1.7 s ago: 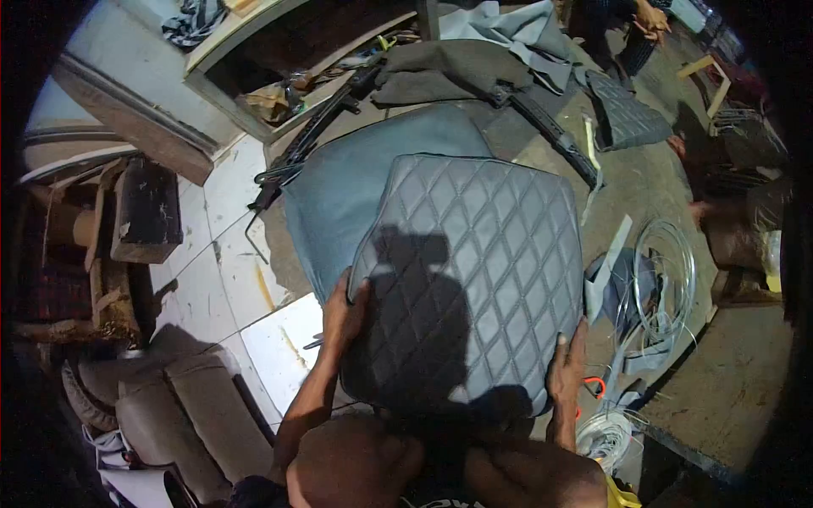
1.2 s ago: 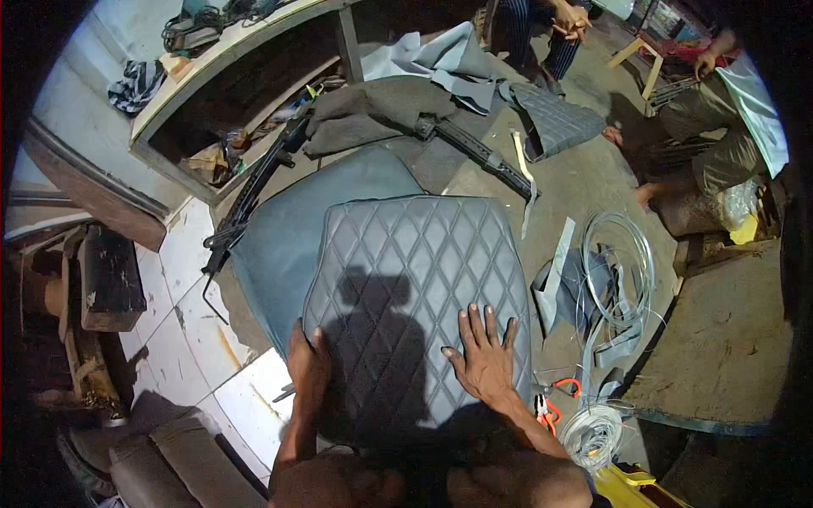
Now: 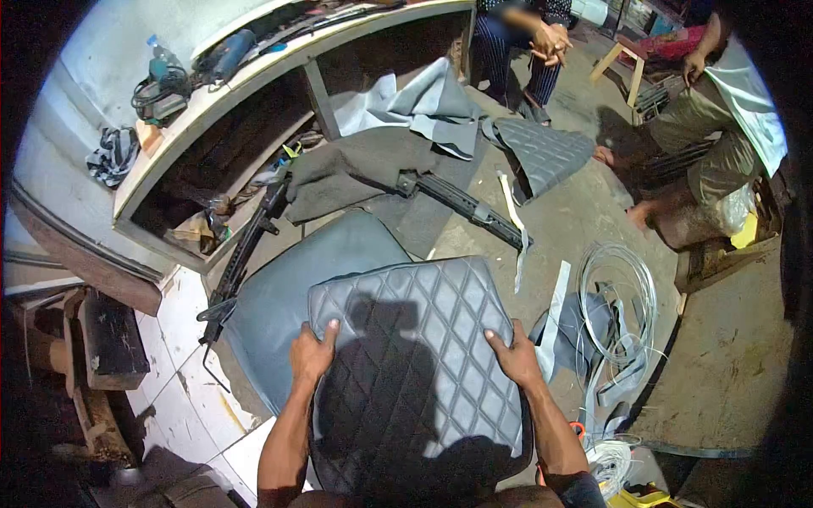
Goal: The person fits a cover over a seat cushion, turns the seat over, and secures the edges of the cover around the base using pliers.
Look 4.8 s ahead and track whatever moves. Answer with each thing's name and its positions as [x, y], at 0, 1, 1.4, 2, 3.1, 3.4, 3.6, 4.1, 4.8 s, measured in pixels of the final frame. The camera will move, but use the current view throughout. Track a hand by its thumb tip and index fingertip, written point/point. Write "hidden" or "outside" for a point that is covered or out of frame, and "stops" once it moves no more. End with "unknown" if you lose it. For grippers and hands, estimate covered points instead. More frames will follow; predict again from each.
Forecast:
seat cushion with gray quilted cover: [413, 375] outside outside outside [284, 363] [317, 306] [359, 238] [372, 212] [297, 264]
small loop of thin wire: hidden [488, 370] [488, 370] [488, 370] [488, 370] [488, 370] [501, 364] [514, 367] [528, 370]
left hand: [334, 323]/[306, 330] [147, 442]/[95, 352] outside/[198, 500] outside [322, 403]/[179, 222] [284, 268]/[202, 134] [296, 148]/[227, 98] [308, 99]/[262, 52] [304, 146]/[235, 93]

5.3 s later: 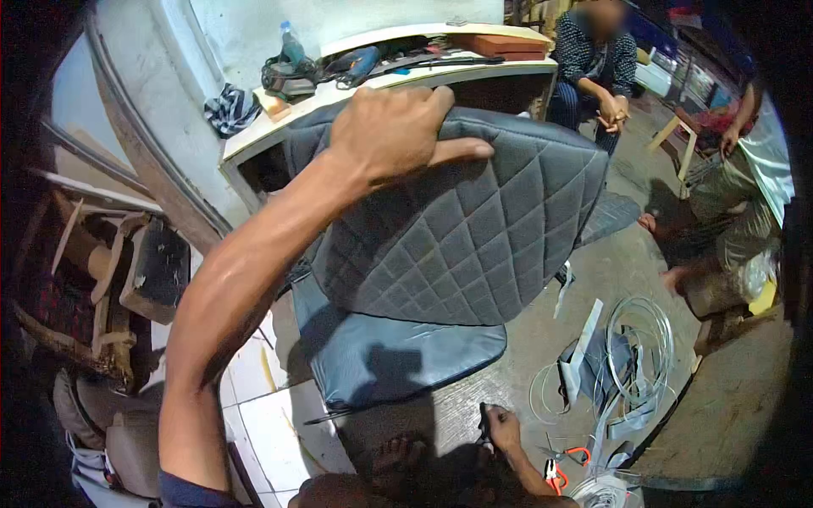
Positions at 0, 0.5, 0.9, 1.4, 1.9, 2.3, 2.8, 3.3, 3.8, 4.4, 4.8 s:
seat cushion with gray quilted cover: [438, 222] [427, 238] [419, 323] [425, 326] [421, 329] [419, 331] [421, 329] [430, 210] [418, 328] [430, 309] [417, 321]
left hand: [480, 158]/[428, 110] [368, 97]/[323, 104] [307, 293]/[288, 300] [312, 289]/[306, 310] [308, 291]/[300, 307] [312, 292]/[305, 307] [311, 289]/[302, 309] [213, 242]/[233, 227] [346, 249]/[353, 236] [416, 379]/[414, 367] [390, 410]/[392, 397]
right hand: [487, 407]/[485, 412] [497, 360]/[499, 341] [488, 334]/[518, 315] [449, 324]/[467, 296] [525, 376]/[507, 391] [524, 376]/[507, 394] [526, 371]/[509, 387] [575, 295]/[549, 279] [519, 369]/[492, 369] [466, 400]/[465, 379] [464, 410]/[456, 393]

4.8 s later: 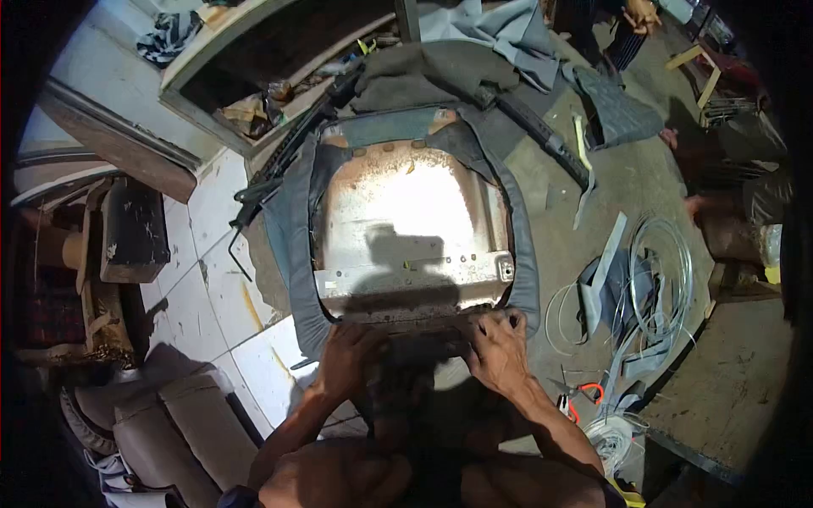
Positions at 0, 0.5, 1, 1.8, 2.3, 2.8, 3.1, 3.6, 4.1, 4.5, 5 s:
seat cushion with gray quilted cover: [409, 235] [401, 236] [407, 235] [424, 250] [431, 255] [420, 239] [411, 239] stops
short piece of wire: hidden hidden hidden [566, 383] [560, 383] [593, 357] [488, 351] [463, 352] [458, 346] [455, 342] hidden
left hand: [383, 351]/[384, 335] [388, 354]/[380, 343] [394, 354]/[381, 344] [447, 338]/[447, 325] [452, 335]/[451, 322] [440, 355]/[446, 339] [442, 356]/[441, 340] [442, 345]/[435, 341] [444, 346]/[439, 341] [439, 354]/[438, 343] [431, 354]/[437, 339]
right hand: [472, 347]/[462, 326] [459, 350]/[459, 335] [478, 345]/[486, 326] [589, 376]/[596, 372] [582, 384]/[585, 369] [592, 365]/[591, 354] [507, 365]/[502, 350] [474, 371]/[473, 354] [468, 369]/[472, 351] [458, 362]/[463, 349] [456, 373]/[463, 364]

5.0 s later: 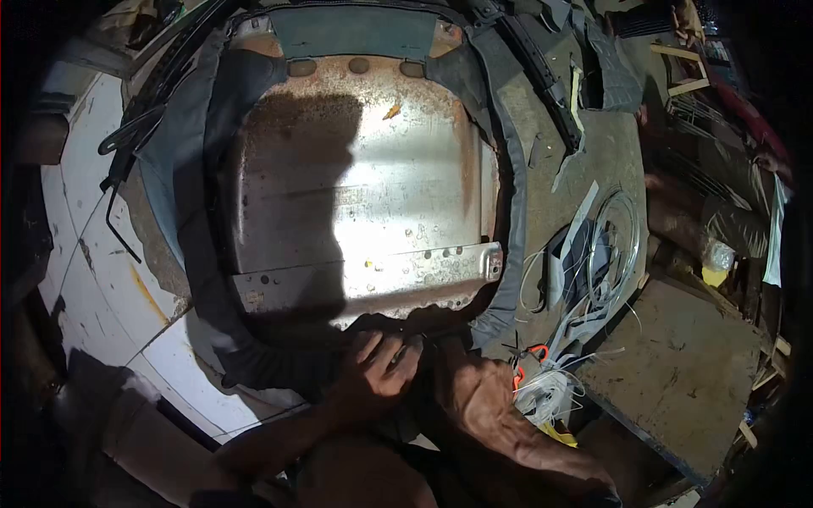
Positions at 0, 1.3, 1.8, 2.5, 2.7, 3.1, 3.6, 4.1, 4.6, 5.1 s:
seat cushion with gray quilted cover: [358, 197] [365, 197] [359, 194] [364, 204] [376, 207] [373, 206] [373, 206] [374, 209] [381, 224] [361, 225]
orange-handled scissors: [532, 352] [532, 352] [532, 352] [532, 352] [532, 352] [532, 352] [532, 352] [532, 352] [532, 352] [514, 375]
short piece of wire: hidden hidden hidden [455, 341] [450, 332] [446, 334] [435, 335] [483, 318] hidden hidden
left hand: [404, 361]/[412, 344] [410, 361]/[410, 336] [411, 355]/[409, 344] [418, 372]/[416, 355] [422, 382]/[420, 354] [402, 370]/[417, 337] [401, 363]/[412, 347] [397, 364]/[408, 347] [404, 375]/[415, 344] [400, 373]/[414, 347]
right hand: [437, 382]/[442, 368] [446, 367]/[444, 352] [443, 345]/[450, 348] [481, 358]/[476, 342] [478, 344]/[476, 325] [475, 337]/[461, 323] [477, 349]/[459, 331] [494, 351]/[489, 329] [491, 380]/[510, 362] [531, 404]/[536, 392]

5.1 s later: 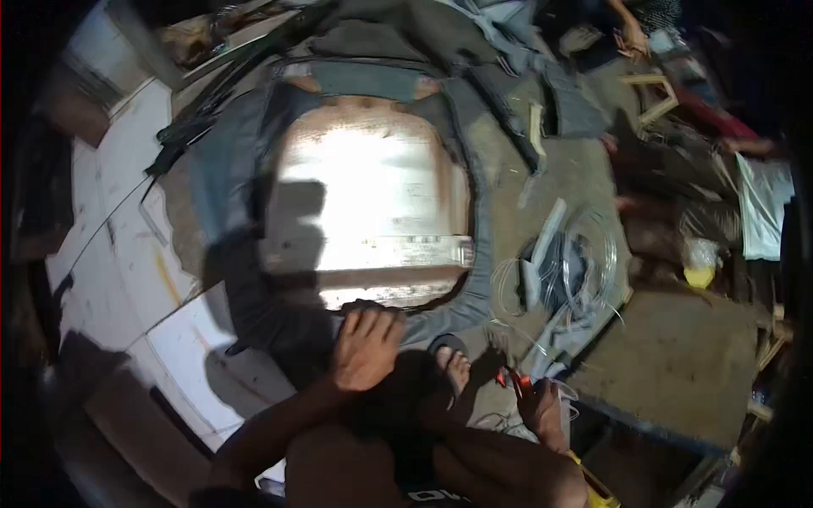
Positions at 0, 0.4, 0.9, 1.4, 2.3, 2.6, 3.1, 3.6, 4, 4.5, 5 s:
seat cushion with gray quilted cover: [362, 210] [374, 212] [367, 209] [355, 208] [346, 200] stops
orange-handled pliers: [514, 377] [538, 368] [487, 326] [439, 320] [442, 327] [444, 332] [450, 318] [450, 324] [445, 327] [444, 327] [451, 325]
orange-handled scissors: [500, 371] [500, 312] stops
left hand: [391, 347]/[402, 317] [452, 374]/[464, 359] [408, 346]/[408, 313] [401, 340]/[404, 320] [402, 351]/[406, 319] [401, 350]/[404, 320] [398, 351]/[404, 321] [398, 361]/[401, 323] [396, 353]/[404, 321] stops
right hand: [521, 397]/[524, 385] [534, 388]/[533, 384] [490, 358]/[491, 335] [452, 347]/[448, 331] [454, 347]/[454, 329] [455, 365]/[453, 343] [459, 330]/[466, 335] [462, 348]/[459, 329] [464, 345]/[450, 323] [460, 349]/[459, 328] [454, 340]/[463, 346]

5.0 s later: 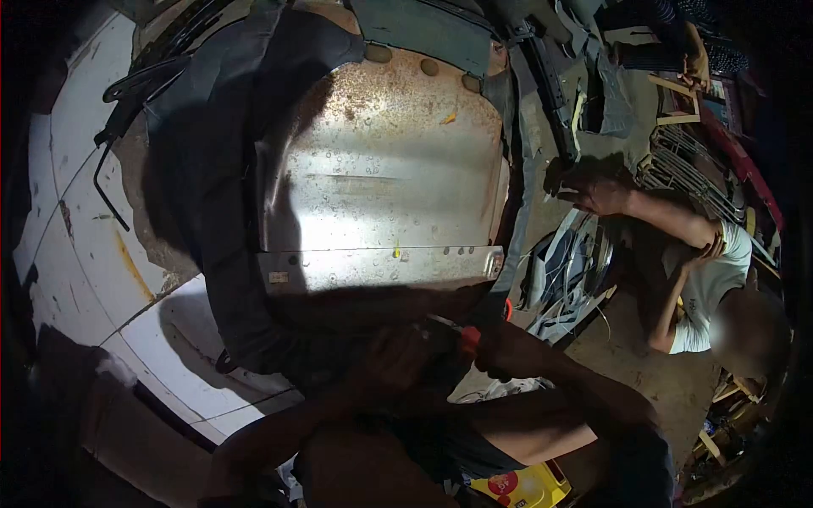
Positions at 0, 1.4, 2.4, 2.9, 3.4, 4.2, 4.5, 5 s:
seat cushion with gray quilted cover: [371, 190] [372, 192] [384, 192] [381, 196] [386, 195] [386, 197] stops
orange-handled pliers: [465, 334] [464, 343] [452, 352] [456, 350] [458, 341] [455, 348] [469, 349] [478, 335]
left hand: [409, 367]/[420, 338] [408, 361]/[419, 337] [418, 358]/[423, 340] [417, 334]/[421, 326] [409, 332]/[420, 319] [425, 339]/[427, 323] [423, 342]/[416, 333] [417, 334]/[419, 320]
right hand: [471, 358]/[476, 360] [472, 357]/[463, 360] [451, 371]/[448, 370] [455, 366]/[453, 373] [461, 362]/[454, 361] [455, 366]/[452, 370] [473, 368]/[466, 367] [482, 354]/[476, 348]

